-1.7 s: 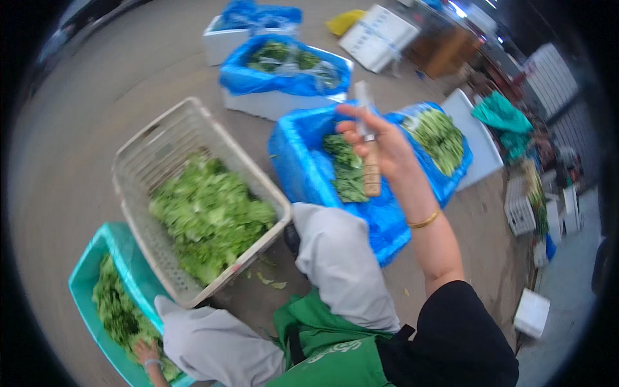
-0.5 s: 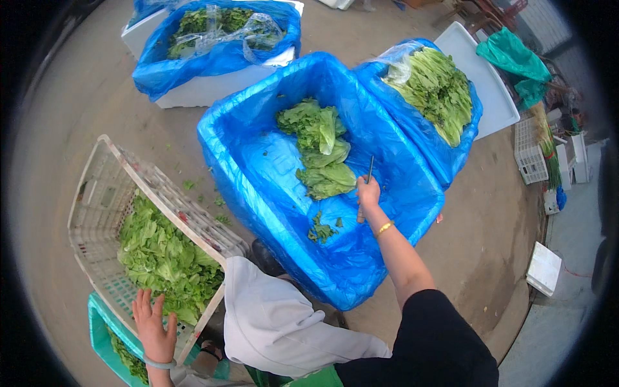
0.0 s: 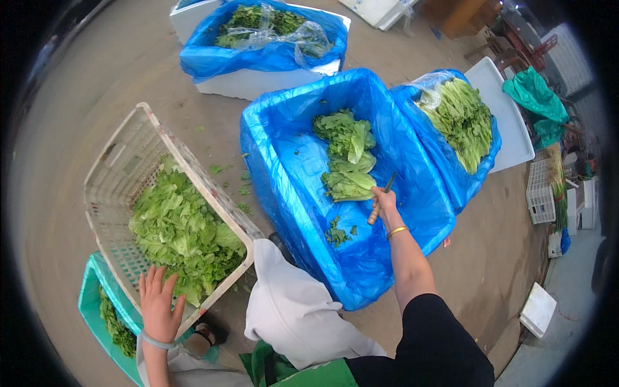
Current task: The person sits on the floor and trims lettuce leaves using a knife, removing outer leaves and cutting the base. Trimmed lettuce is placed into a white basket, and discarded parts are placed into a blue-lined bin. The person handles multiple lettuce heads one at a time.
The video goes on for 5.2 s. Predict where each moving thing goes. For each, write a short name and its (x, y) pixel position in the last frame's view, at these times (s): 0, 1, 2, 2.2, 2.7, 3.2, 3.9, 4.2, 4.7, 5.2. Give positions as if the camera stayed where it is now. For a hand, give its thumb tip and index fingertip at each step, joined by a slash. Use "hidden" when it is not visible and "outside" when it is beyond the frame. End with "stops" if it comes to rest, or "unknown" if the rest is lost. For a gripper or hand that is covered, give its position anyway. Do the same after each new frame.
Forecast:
knife with wooden handle: (382, 197) (139, 289) (147, 256) (146, 260) (143, 275) (139, 245) (132, 275) (134, 282) (146, 240) (163, 267)
green lettuce head: (349, 185) (107, 311) (147, 287) (138, 291) (99, 291) (101, 262) (91, 256) (93, 257) (89, 246) (109, 236)
left hand: (180, 300)/(173, 280) (151, 288)/(106, 252) (153, 275)/(145, 261) (142, 284)/(131, 268) (139, 303)/(100, 286) (116, 273)/(117, 250) (108, 271)/(103, 255) (110, 268)/(111, 249) (94, 271)/(97, 253) (100, 276)/(103, 253)
right hand: (371, 187)/(375, 189) (146, 288)/(124, 283) (162, 252)/(152, 240) (210, 221)/(212, 217) (115, 269)/(129, 274) (126, 276)/(118, 227) (121, 285)/(122, 271) (122, 289)/(123, 277) (123, 253)/(141, 240) (131, 230)/(136, 237)

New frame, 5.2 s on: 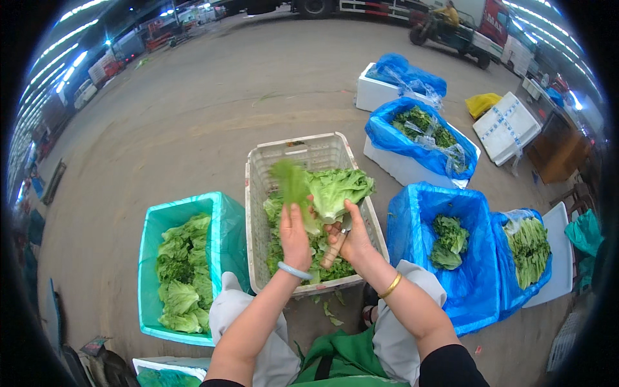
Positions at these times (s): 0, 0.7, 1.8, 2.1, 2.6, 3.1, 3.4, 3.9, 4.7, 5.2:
knife with wooden handle: (341, 235) (342, 240) (353, 236) (339, 218) (338, 216) (372, 207) (328, 231) (341, 218) (331, 224) (342, 223)
green lettuce head: (338, 191) (324, 187) (330, 188) (312, 206) (301, 202) (273, 193) (286, 200) (282, 202) (285, 207) (294, 200)
left hand: (292, 206)/(301, 196) (302, 205)/(301, 208) (299, 212)/(300, 216) (300, 205)/(313, 203) (285, 205)/(284, 200) (258, 202)/(282, 191) (275, 205)/(298, 198) (265, 205)/(292, 194) (267, 210)/(289, 199) (258, 201)/(291, 190)
right hand: (346, 200)/(333, 207) (340, 211)/(330, 214) (346, 205)/(340, 209) (321, 229)/(325, 219) (323, 220)/(331, 223) (357, 195)/(353, 204) (309, 232)/(314, 231) (323, 223)/(323, 218) (314, 233)/(317, 232) (322, 221)/(325, 224)

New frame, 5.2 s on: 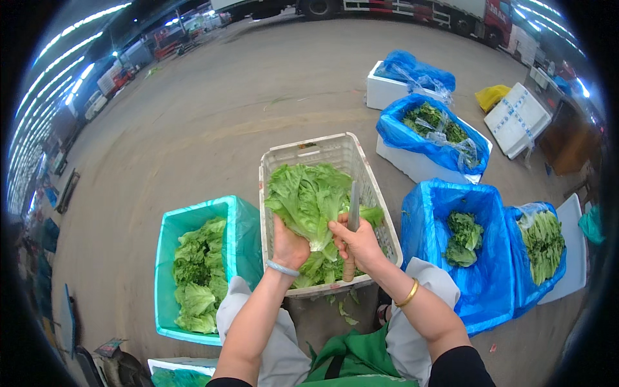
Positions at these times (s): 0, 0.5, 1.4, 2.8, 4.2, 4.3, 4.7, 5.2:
knife with wooden handle: (353, 223) (362, 222) hidden hidden hidden hidden (361, 224) (345, 233)
green lettuce head: (306, 201) (286, 207) (309, 215) (308, 220) (275, 210) (257, 202) (180, 268) (207, 276)
left hand: (270, 204)/(302, 191) (284, 210)/(295, 203) (287, 231)/(305, 209) (300, 245)/(290, 211) (286, 218)/(280, 197) (274, 215)/(255, 187) (188, 277)/(180, 255) (221, 291)/(211, 273)
right hand: (333, 221)/(337, 224) (340, 219)/(345, 215) (355, 199)/(357, 181) (372, 194)/(382, 172) (365, 218)/(357, 190) (371, 217)/(364, 196) (358, 231)/(351, 224) (340, 238)/(337, 233)

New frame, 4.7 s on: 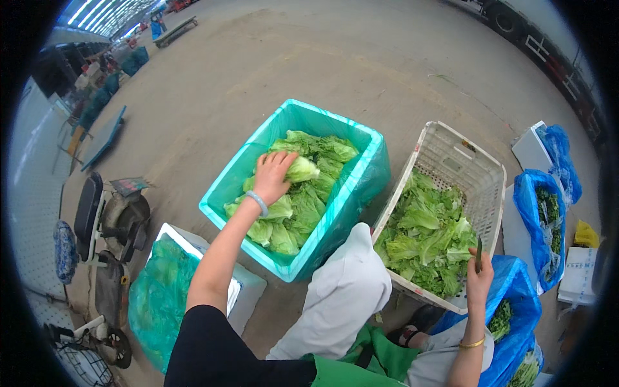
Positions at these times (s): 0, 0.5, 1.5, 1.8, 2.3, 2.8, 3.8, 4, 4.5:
knife with wooden handle: (479, 259) (461, 255) (462, 357) (456, 336) (455, 352) (527, 307) (460, 244) (458, 240) (483, 261)
green lettuce head: (293, 169) (297, 187) hidden hidden hidden (290, 183) stops
green lettuce head: (487, 337) (487, 337) (487, 337) (482, 338) (480, 340) (524, 286) (473, 241) (470, 248) (489, 235)
left hand: (288, 180)/(298, 154) (296, 208)/(299, 185) (452, 261)/(473, 254) (429, 264)/(447, 256) (429, 270)/(445, 262) (489, 285)/(509, 265) (456, 257)/(462, 220) (455, 258)/(459, 220) (454, 260)/(493, 242)
right hand: (472, 263)/(472, 252) (454, 256)/(455, 249) (472, 347)/(469, 347) (475, 336)/(466, 336) (471, 345)/(464, 348) (514, 301)/(525, 292) (467, 260)/(479, 234) (466, 257)/(474, 233) (495, 237)/(473, 248)

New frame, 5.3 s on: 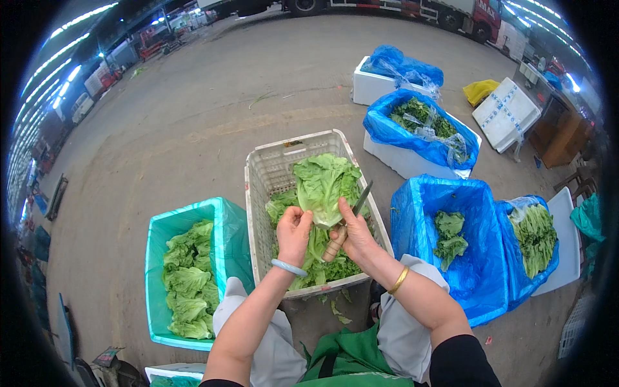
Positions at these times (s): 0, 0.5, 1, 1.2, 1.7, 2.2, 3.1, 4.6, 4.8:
knife with wooden handle: (348, 221) (357, 215) (355, 214) (330, 213) (348, 210) (340, 217) (349, 215) (387, 181) (372, 185)
green lettuce head: (327, 189) (334, 186) (300, 196) (293, 194) (296, 192) (294, 194) (296, 200) (307, 210) (307, 211)
left hand: (309, 211)/(308, 215) (306, 213)/(306, 216) (293, 202)/(298, 198) (286, 202)/(294, 198) (281, 200)/(300, 194) (271, 200)/(289, 193) (274, 201)/(294, 195) (301, 206)/(297, 200) (309, 213)/(293, 201)
right hand: (344, 198)/(335, 206) (342, 197)/(341, 201) (325, 217)/(341, 202) (318, 223)/(328, 214) (325, 211)/(330, 209) (321, 217)/(327, 213) (330, 206)/(333, 208) (359, 183)/(362, 181) (346, 191)/(351, 178)

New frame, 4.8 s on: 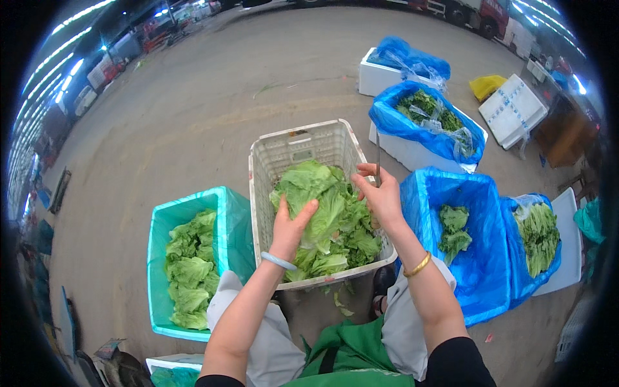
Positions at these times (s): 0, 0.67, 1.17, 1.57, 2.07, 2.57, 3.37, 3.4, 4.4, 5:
knife with wooden handle: (378, 176) (382, 188) (374, 185) (366, 183) (339, 184) (368, 185) (335, 206) (337, 206) (337, 192) hidden
green lettuce head: (312, 201) (315, 209) (307, 204) (313, 212) (314, 217) (280, 196) (298, 185) (302, 186) (305, 194) (289, 201)
left hand: (314, 203)/(298, 190) (295, 201)/(309, 197) (276, 199)/(301, 194) (291, 201)/(311, 196) (301, 212)/(312, 208) (256, 197)/(281, 183) (289, 197)/(304, 193) (289, 195)/(303, 192) (285, 207)/(299, 198) (267, 208)/(289, 202)
right hand: (352, 181)/(358, 168) (362, 180)/(366, 166) (364, 176)/(371, 172) (339, 191)/(339, 176) (352, 183)/(359, 176) (343, 188)/(347, 196) (317, 219)/(324, 202) (316, 220)/(322, 204) (348, 204)/(353, 169) (350, 191)/(358, 168)

